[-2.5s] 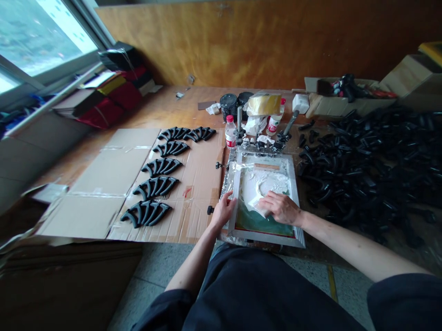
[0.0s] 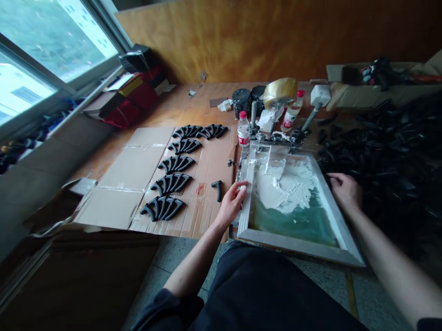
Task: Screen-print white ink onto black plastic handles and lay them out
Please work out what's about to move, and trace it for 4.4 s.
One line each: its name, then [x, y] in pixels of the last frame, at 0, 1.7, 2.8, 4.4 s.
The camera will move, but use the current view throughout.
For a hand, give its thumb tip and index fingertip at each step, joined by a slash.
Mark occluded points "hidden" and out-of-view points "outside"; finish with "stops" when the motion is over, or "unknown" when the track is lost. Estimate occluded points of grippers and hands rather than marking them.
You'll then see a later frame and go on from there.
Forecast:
aluminium screen-printing frame: [290, 200] [319, 143] [310, 153] hidden
black plastic handle: hidden [277, 196] [263, 196] hidden
left hand: [245, 187]/[248, 184] [240, 144]/[253, 146] [272, 210]/[263, 218] unknown
right hand: [327, 172]/[321, 167] [311, 169]/[312, 173] [305, 198]/[302, 199] [294, 144]/[295, 144]

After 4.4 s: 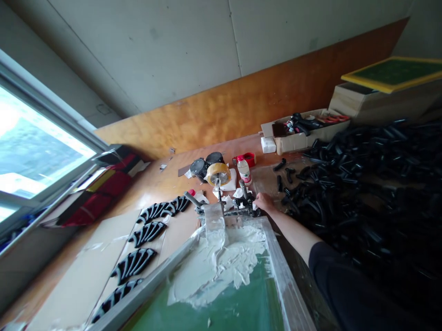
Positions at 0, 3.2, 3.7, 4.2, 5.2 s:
clear bottle with red cap: [198, 201] outside [218, 326] outside [133, 302]
white tissue: hidden hidden [260, 317] [261, 321] [227, 319]
right hand: [254, 203]/[256, 201] [298, 260]/[300, 252] [255, 310]/[257, 295] [263, 315]/[260, 298] [226, 328]/[225, 310]

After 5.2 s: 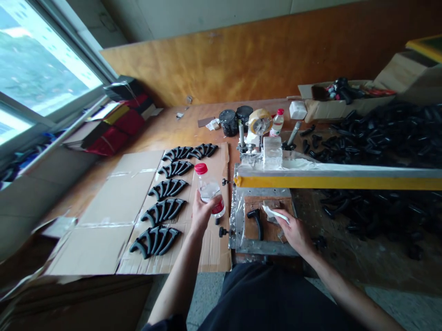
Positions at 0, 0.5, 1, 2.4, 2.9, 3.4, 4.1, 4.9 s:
black plastic handle: [215, 210] [215, 210] [215, 210] [215, 210] [215, 210] [214, 210] [240, 225] [217, 210]
black plastic handle: [257, 221] [257, 221] [257, 221] [249, 230] [260, 221] hidden hidden hidden
clear bottle with red cap: [210, 191] [224, 165] [233, 149] stops
white tissue: [275, 214] hidden hidden [252, 218] [298, 214] [310, 212] [281, 214] [283, 216]
right hand: [277, 217]/[271, 211] [294, 222]/[293, 226] [284, 211]/[281, 211] [260, 225]/[247, 220] [298, 212]/[290, 207] [311, 207]/[309, 203] [279, 211]/[278, 209] [283, 211]/[280, 210]

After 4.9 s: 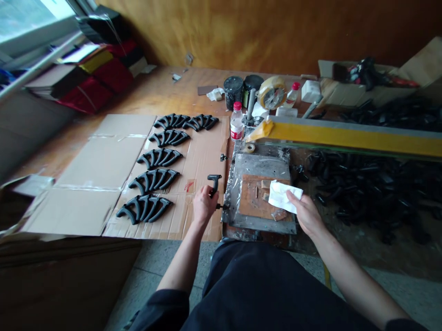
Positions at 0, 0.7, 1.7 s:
aluminium screen-printing frame: [338, 136] [338, 136] [327, 196]
left hand: [217, 192]/[214, 193] [264, 193]/[269, 190] [278, 215]/[270, 218]
right hand: [286, 191]/[281, 190] [284, 192]/[278, 188] [332, 178]/[324, 176]

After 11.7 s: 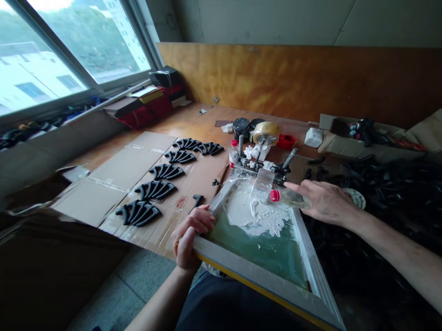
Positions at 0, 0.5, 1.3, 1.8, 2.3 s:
aluminium screen-printing frame: [257, 234] [257, 228] stops
red-capped bottle of yellowish liquid: [314, 198] [315, 192] [304, 188] [308, 189] [301, 187]
right hand: [300, 201]/[286, 185] [295, 197]/[278, 186] [291, 191]/[279, 173] [295, 192]/[272, 186] [291, 191]/[267, 183]

